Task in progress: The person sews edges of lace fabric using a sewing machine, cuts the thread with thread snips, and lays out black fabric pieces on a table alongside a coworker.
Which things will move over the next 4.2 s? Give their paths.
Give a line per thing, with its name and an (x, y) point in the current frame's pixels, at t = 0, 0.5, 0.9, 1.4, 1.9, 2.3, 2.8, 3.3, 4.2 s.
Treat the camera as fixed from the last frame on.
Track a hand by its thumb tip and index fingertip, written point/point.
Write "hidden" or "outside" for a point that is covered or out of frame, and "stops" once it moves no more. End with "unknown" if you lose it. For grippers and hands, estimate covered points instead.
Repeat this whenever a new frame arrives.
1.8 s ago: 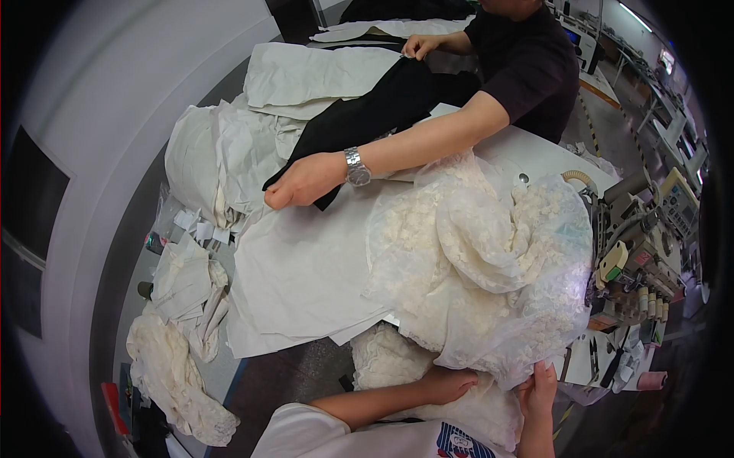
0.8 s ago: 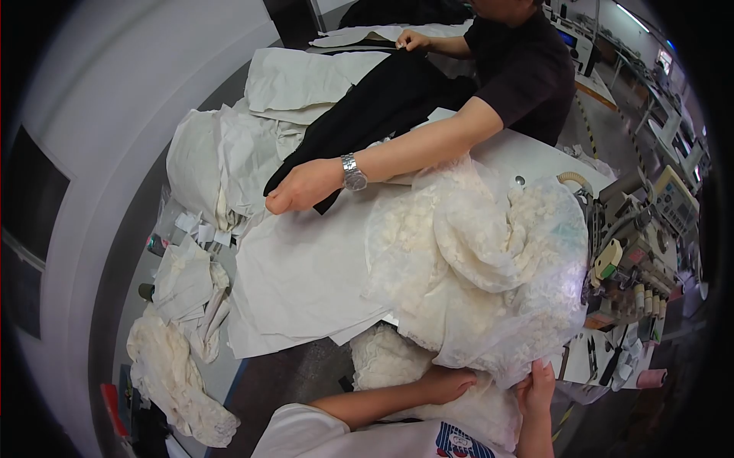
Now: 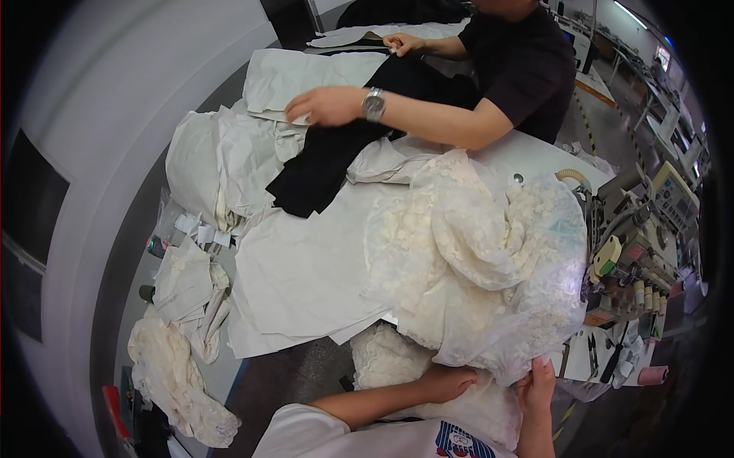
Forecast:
left hand: (472, 382)/(473, 381) (472, 384)/(473, 382) (458, 403)/(464, 398) (446, 425)/(516, 441) outside outside (450, 453)/outside (451, 443)/outside (449, 436)/outside

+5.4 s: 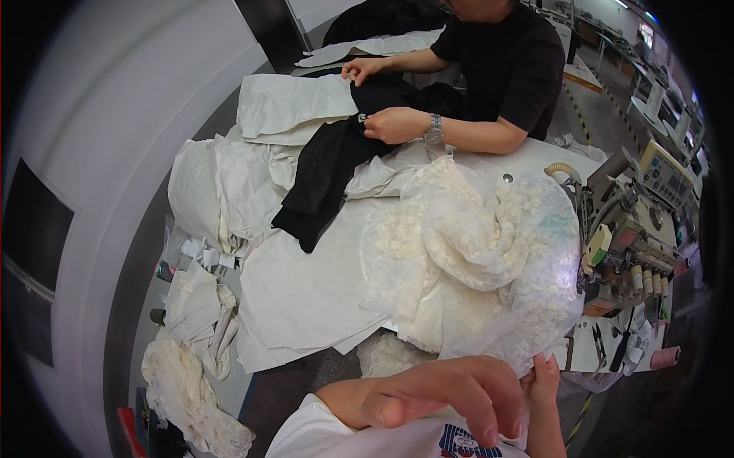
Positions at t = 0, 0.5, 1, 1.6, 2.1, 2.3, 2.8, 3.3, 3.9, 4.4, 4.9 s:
white lace fabric: (473, 262) (476, 265) (480, 268) (480, 267) (504, 274) stops
long black fabric piece: (350, 141) (350, 141) (350, 141) (350, 141) (350, 141) (350, 141) (377, 128) (418, 206) (407, 238) (397, 262) (390, 241)
short black fabric piece: hidden hidden hidden (320, 172) (301, 177) (291, 178) (324, 167) (338, 218) (363, 205) (299, 226) (281, 246)
left hand: (371, 403)/(482, 446) (337, 377)/(448, 412) (339, 320)/(403, 308) (327, 206)/(308, 182) (279, 148)/(282, 142) (250, 156)/(257, 142) (312, 197)/(302, 176) (324, 226)/(330, 204) (367, 233)/(360, 226) (254, 223)/(260, 223) (221, 194)/(239, 190)
right hand: (538, 350)/(532, 349) (538, 351)/(531, 349) (537, 351)/(530, 350) (536, 351)/(530, 349) (549, 360)/(549, 353) (568, 363)/(572, 351) (547, 371)/(554, 356) (449, 254)/(413, 258) (444, 262)/(449, 258) (442, 294)/(442, 269) (335, 234)/(315, 233)

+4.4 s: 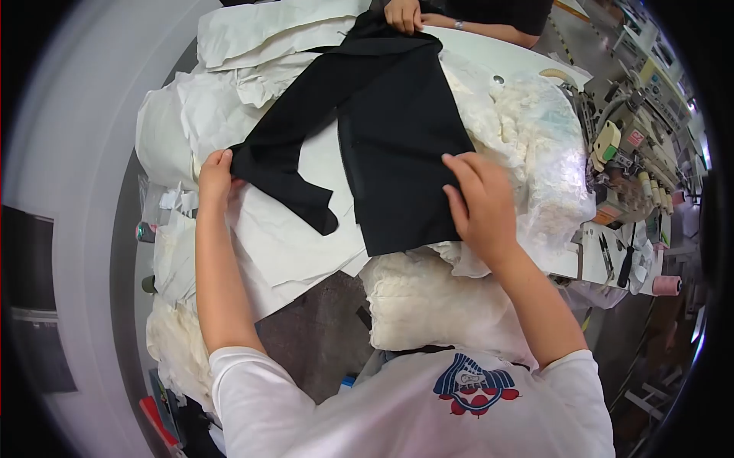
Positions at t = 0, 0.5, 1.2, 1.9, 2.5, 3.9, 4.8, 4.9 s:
long black fabric piece: (404, 143) (443, 127) stops
short black fabric piece: (279, 143) (262, 149) (287, 176) (290, 178) (295, 167) (254, 127) (327, 151) (324, 152)
left hand: (229, 149)/(236, 148) (186, 104)/(207, 93) (232, 148)/(234, 141) (234, 163)/(231, 154) (242, 174)/(236, 148) (167, 113)/(195, 69) (252, 186)/(256, 171) (249, 184)/(253, 169)
right hand: (452, 187)/(451, 156) (326, 124)/(300, 133) (324, 133)/(340, 125) (337, 171)/(334, 133) (347, 156)/(350, 127) (331, 125)/(324, 141) (368, 165)/(381, 157) (367, 183)/(382, 159)

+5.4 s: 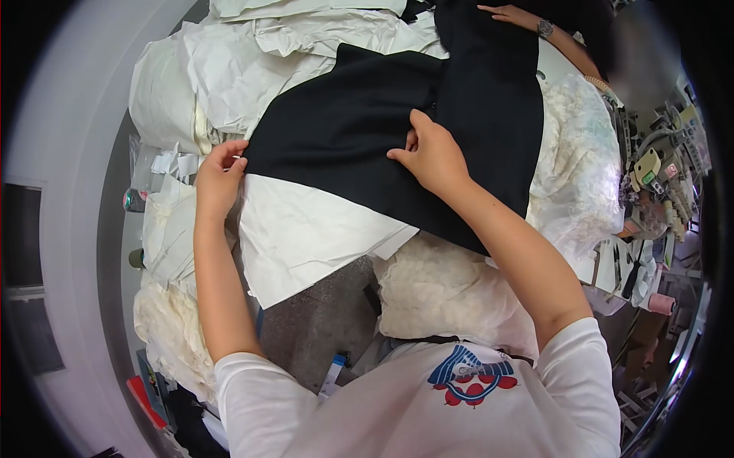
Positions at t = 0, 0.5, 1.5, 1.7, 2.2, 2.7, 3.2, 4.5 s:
short black fabric piece: (342, 124) (337, 124) (344, 122) (346, 122) (333, 143) (342, 117) (269, 85) (339, 106)
left hand: (241, 162)/(243, 143) (315, 200)/(300, 166) (384, 210)/(383, 204) (386, 212)/(385, 205) (321, 205)/(300, 180) (275, 171)/(256, 159) (251, 202)/(253, 175) (351, 199)/(361, 185)
right hand: (393, 155)/(419, 141) (392, 153)/(415, 138) (389, 115)/(405, 127) (392, 116)/(408, 128) (350, 70)/(347, 57) (350, 23)/(355, 21) outside (400, 60)/(409, 24)

